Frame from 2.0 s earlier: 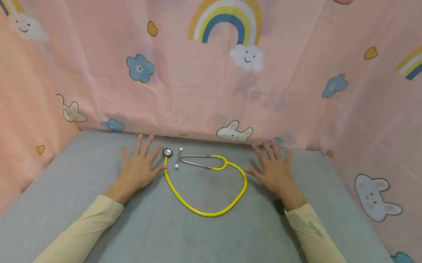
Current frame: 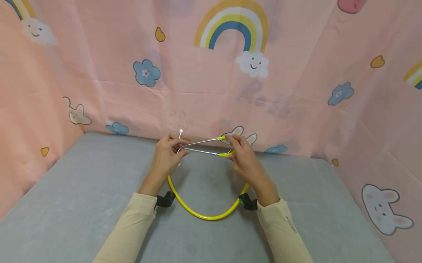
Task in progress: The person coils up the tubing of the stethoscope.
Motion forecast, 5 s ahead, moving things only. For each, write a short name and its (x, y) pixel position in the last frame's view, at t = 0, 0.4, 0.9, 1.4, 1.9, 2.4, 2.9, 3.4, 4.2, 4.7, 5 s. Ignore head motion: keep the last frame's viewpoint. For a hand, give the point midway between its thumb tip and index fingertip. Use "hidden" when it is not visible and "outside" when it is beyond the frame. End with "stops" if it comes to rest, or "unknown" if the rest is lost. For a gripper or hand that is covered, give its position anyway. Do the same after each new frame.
yellow stethoscope: (208, 168) (207, 167) (208, 167) (207, 166) (208, 166) (209, 166) (217, 160) (223, 151) (226, 169) (230, 160) (219, 145)
left hand: (196, 147) (195, 146) (200, 146) (196, 143) (198, 146) (189, 140) (193, 143) (191, 141) (211, 155) (219, 150) (208, 140)
right hand: (231, 145) (231, 144) (233, 143) (232, 145) (234, 146) (247, 155) (262, 147) (272, 136) (238, 147) (221, 149) (212, 151)

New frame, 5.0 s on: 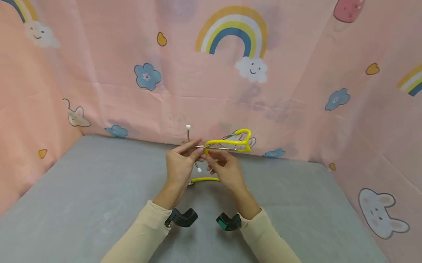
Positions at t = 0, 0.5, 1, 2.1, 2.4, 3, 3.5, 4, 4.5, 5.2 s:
yellow stethoscope: (219, 148) (200, 151) (218, 171) (214, 152) (205, 145) (203, 146) (213, 153) (224, 157) (225, 159) (231, 170)
left hand: (208, 143) (193, 140) (213, 156) (200, 140) (194, 134) (197, 136) (212, 145) (226, 158) (227, 160) (229, 168)
right hand: (212, 154) (207, 161) (231, 149) (227, 151) (209, 163) (200, 172) (219, 157) (235, 147) (234, 148) (240, 145)

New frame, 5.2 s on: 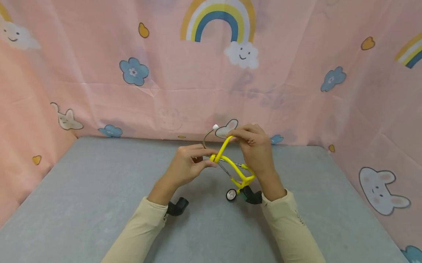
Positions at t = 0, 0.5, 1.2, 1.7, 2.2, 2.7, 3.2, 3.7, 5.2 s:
yellow stethoscope: (226, 162) (229, 159) (228, 161) (219, 148) (206, 135) (204, 132) (187, 127) (184, 129) (222, 160)
left hand: (224, 160) (228, 156) (225, 157) (213, 145) (203, 134) (201, 132) (186, 126) (185, 126) (222, 158)
right hand: (233, 136) (241, 130) (230, 138) (215, 146) (213, 144) (228, 137) (201, 157) (192, 168) (229, 138)

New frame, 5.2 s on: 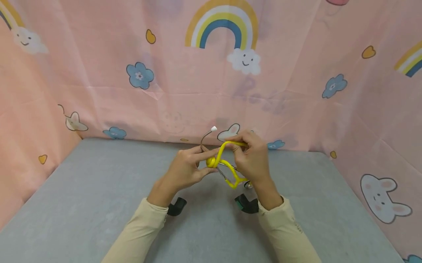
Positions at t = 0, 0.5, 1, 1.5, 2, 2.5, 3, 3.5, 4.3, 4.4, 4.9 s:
yellow stethoscope: (224, 164) (228, 168) (219, 157) (197, 136) (191, 135) (192, 135) (191, 135) (199, 141) (213, 158) (214, 159) (219, 161)
left hand: (224, 162) (230, 167) (220, 155) (199, 135) (193, 132) (196, 134) (195, 134) (202, 139) (215, 160) (216, 161) (221, 163)
right hand: (231, 141) (232, 142) (230, 142) (210, 155) (198, 166) (197, 168) (199, 167) (210, 156) (222, 149) (225, 150) (230, 144)

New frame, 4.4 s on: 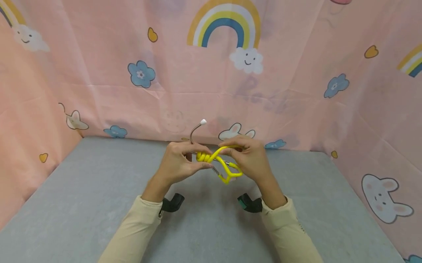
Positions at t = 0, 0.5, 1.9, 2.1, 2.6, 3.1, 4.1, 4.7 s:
yellow stethoscope: (216, 159) (221, 160) (204, 138) (198, 135) (200, 136) (207, 139) (185, 130) (201, 143)
left hand: (217, 161) (223, 162) (206, 138) (202, 134) (203, 134) (210, 139) (190, 130) (205, 143)
right hand: (227, 149) (232, 143) (219, 150) (208, 156) (206, 160) (208, 164) (211, 157) (216, 155)

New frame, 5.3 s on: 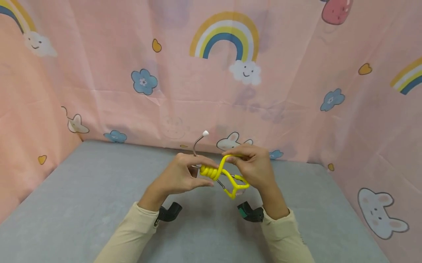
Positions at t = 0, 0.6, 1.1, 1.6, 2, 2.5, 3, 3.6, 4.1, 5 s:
yellow stethoscope: (220, 174) (217, 170) (213, 163) (207, 155) (201, 147) (203, 145) (195, 139) (197, 144) (206, 148) (212, 145)
left hand: (221, 176) (221, 171) (215, 163) (210, 155) (205, 147) (206, 145) (199, 139) (202, 142) (208, 146) (213, 149)
right hand: (230, 156) (226, 151) (231, 147) (227, 151) (216, 158) (204, 165) (203, 159) (204, 167) (214, 155) (227, 149)

